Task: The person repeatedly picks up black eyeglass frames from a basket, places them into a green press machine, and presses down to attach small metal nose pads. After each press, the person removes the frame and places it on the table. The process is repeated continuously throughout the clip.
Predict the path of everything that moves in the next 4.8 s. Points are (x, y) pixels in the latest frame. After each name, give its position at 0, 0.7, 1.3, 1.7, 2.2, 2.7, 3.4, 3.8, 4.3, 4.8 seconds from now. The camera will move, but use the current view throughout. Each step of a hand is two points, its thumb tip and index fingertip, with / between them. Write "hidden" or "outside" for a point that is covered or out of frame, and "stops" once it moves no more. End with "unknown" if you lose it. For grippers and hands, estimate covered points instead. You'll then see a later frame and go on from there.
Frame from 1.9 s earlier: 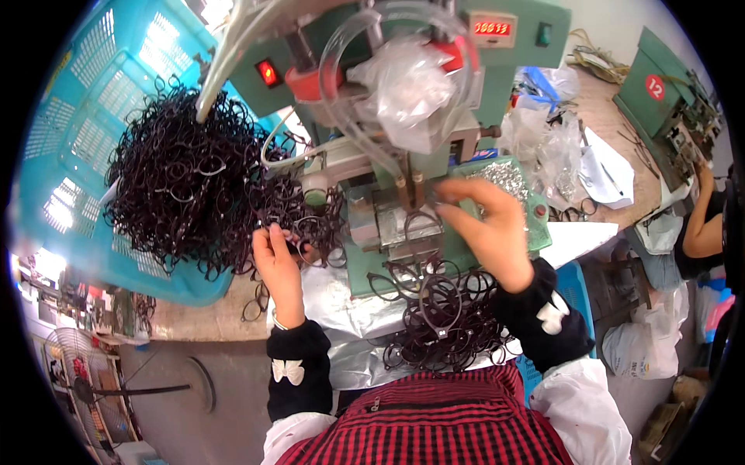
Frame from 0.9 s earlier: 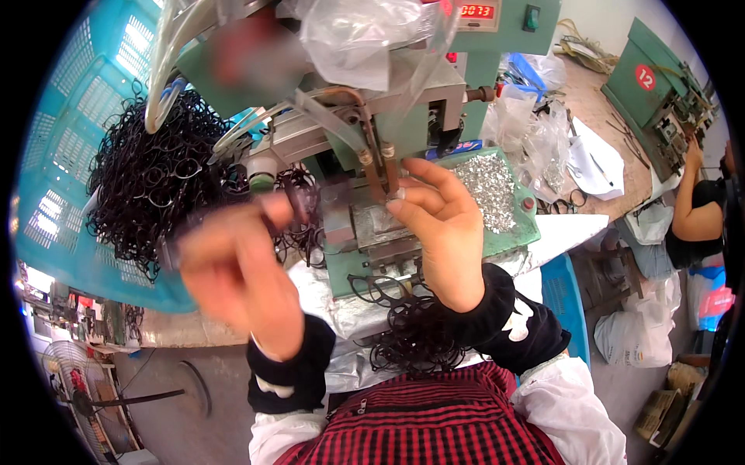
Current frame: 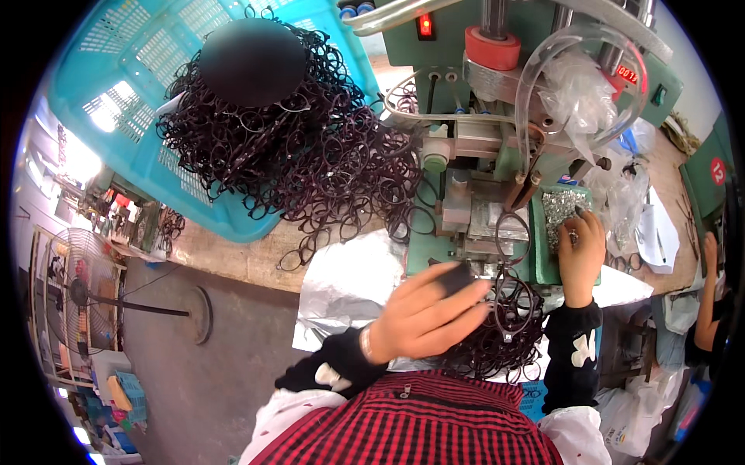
dark eyeglass frame: hidden (356, 189) (371, 215) (382, 245) (514, 272) (514, 274) (514, 274) (514, 274) hidden hidden
dark eyeglass frame: hidden hidden hidden hidden hidden hidden (360, 191) (361, 209) (497, 299) (505, 271)
left hand: (468, 310)/(480, 306) (350, 179)/(350, 178) (362, 203)/(362, 199) (340, 252)/(333, 227) (492, 284)/(500, 284) (310, 247)/(301, 241) (360, 195)/(362, 187) (360, 211)/(360, 210) (482, 312)/(479, 302) (497, 288)/(501, 283)
right hand: (569, 229)/(574, 223) (595, 247)/(591, 238) (517, 210)/(533, 180) (514, 214)/(528, 175) (564, 234)/(569, 229) (574, 228)/(576, 222) (566, 254)/(568, 237) (519, 213)/(537, 180) (526, 225)/(544, 191) (549, 201)/(553, 195)

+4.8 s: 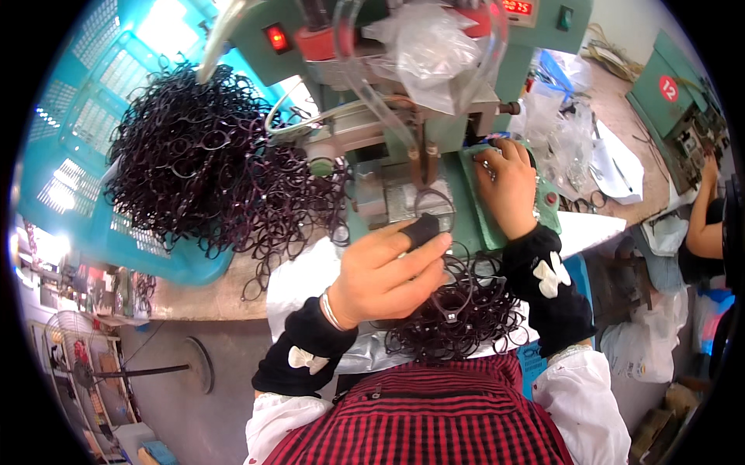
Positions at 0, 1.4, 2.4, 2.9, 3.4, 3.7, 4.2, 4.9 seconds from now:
dark eyeglass frame: hidden (293, 216) (445, 248) (442, 251) (442, 251) (442, 251) (442, 251) hidden
dark eyeglass frame: hidden hidden hidden hidden hidden (267, 215) (252, 220) (443, 251)
left hand: (437, 269)/(434, 264) (298, 221)/(294, 218) (433, 270)/(429, 278) (209, 263)/(201, 256) (232, 221)/(226, 214) (258, 206)/(262, 207) (250, 236)/(246, 230) (429, 264)/(439, 263)
right hand: (483, 165)/(485, 159) (439, 186)/(449, 155) (508, 194)/(510, 187) (530, 192)/(530, 185) (537, 213)/(539, 206) (480, 194)/(480, 172) (434, 186)/(445, 145) (490, 169)/(493, 167)

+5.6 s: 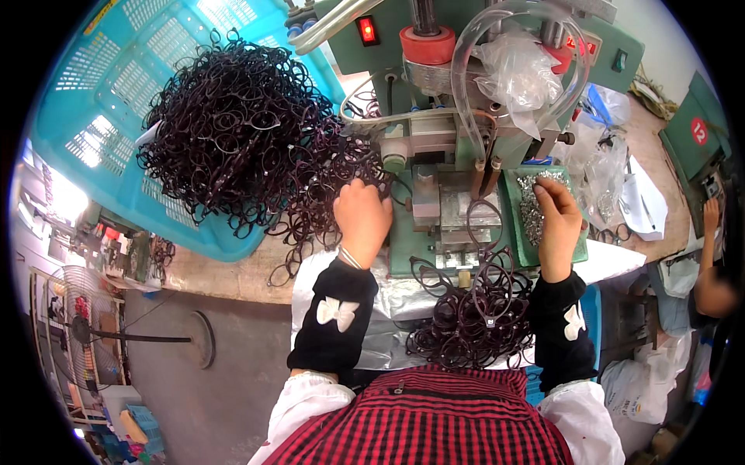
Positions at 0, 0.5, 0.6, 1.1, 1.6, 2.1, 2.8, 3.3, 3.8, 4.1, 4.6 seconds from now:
dark eyeglass frame: hidden (289, 188) (284, 166) (317, 201) (498, 258) (500, 270) stops
dark eyeglass frame: hidden hidden hidden hidden hidden hidden hidden (341, 213) (399, 200) (490, 263) (489, 261)
left hand: (385, 201)/(373, 200) (293, 159)/(299, 164) (287, 154)/(298, 149) (304, 207)/(303, 192) (480, 271)/(491, 272) (442, 370)/(424, 329) (352, 230)/(368, 213) (338, 220)/(338, 212) (395, 196)/(396, 193) (482, 271)/(485, 274) (247, 281)/(244, 273)
right hand: (540, 192)/(540, 182) (534, 215)/(533, 199) (498, 192)/(504, 165) (482, 196)/(493, 160) (551, 218)/(554, 212) (582, 187)/(581, 180) (557, 208)/(554, 199) (491, 201)/(510, 162) (498, 223)/(507, 176) (547, 217)/(550, 208) (585, 217)/(582, 208)

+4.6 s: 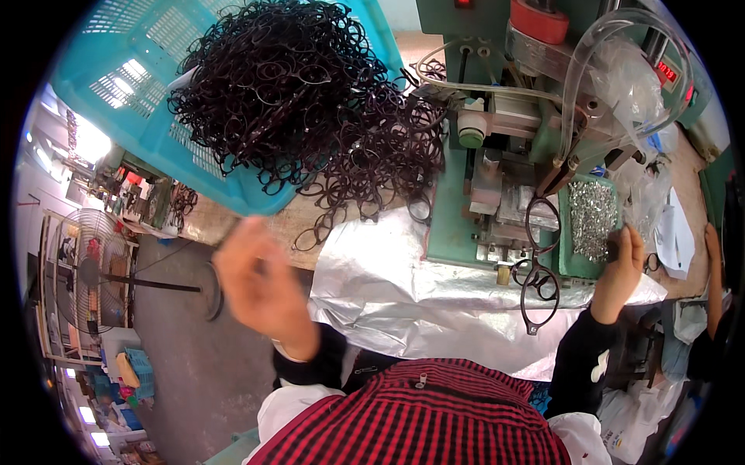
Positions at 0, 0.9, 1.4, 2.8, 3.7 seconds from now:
dark eyeglass frame: hidden hidden (391, 160) (549, 267) (549, 267)
left hand: (274, 243)/(272, 233) (336, 165)/(323, 174) (351, 166)/(353, 130) (369, 159)/(359, 152) (351, 156)/(353, 147)
right hand: (623, 234)/(622, 225) (579, 230)/(582, 218) (541, 193)/(559, 159) (572, 215)/(577, 209) (547, 197)/(563, 167)

